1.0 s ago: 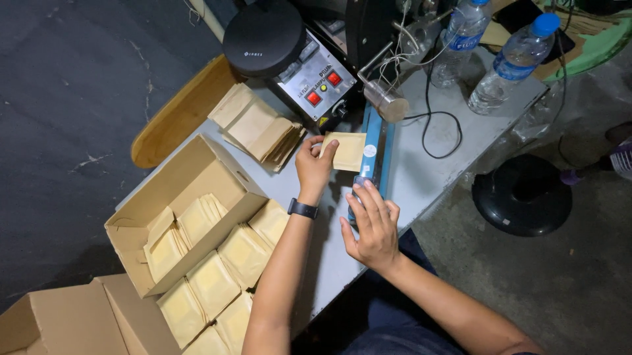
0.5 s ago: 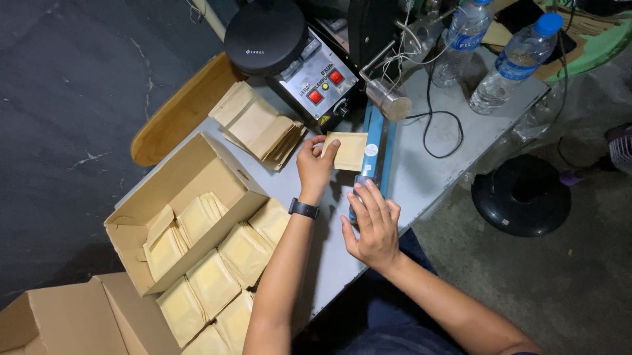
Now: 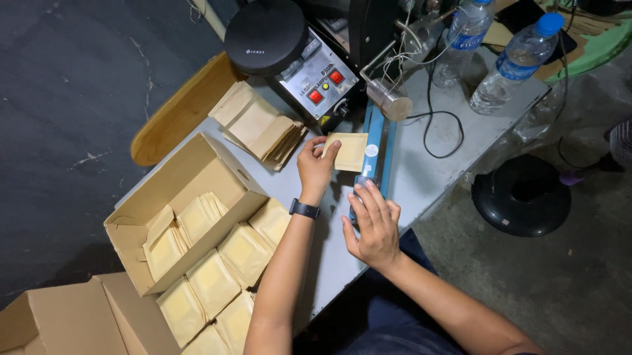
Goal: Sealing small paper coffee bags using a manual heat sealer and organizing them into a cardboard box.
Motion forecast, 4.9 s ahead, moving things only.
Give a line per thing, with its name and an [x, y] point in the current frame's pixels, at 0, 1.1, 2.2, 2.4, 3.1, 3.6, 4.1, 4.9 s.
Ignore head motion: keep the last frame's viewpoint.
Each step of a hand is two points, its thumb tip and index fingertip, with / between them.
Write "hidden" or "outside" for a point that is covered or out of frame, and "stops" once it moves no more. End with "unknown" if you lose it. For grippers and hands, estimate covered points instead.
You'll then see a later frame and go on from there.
left hand: [336, 143]/[327, 140] [339, 150]/[329, 150] [339, 158]/[327, 153] [339, 157]/[328, 153] [341, 156]/[328, 153] [341, 157]/[328, 153] [343, 157]/[329, 152] [345, 158]/[325, 148]
right hand: [343, 215]/[348, 195] [349, 215]/[349, 199] [346, 219]/[348, 206] stops

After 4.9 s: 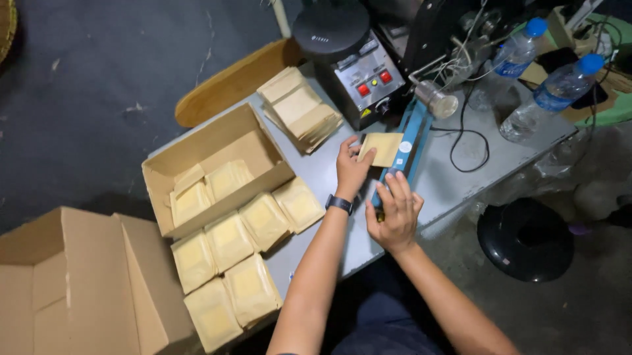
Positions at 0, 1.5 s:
small tan paper coffee bag: [381, 149] [326, 252]
left hand: [372, 150]/[355, 139] [323, 244]/[314, 233]
right hand: [367, 200]/[377, 185] [328, 235]/[325, 244]

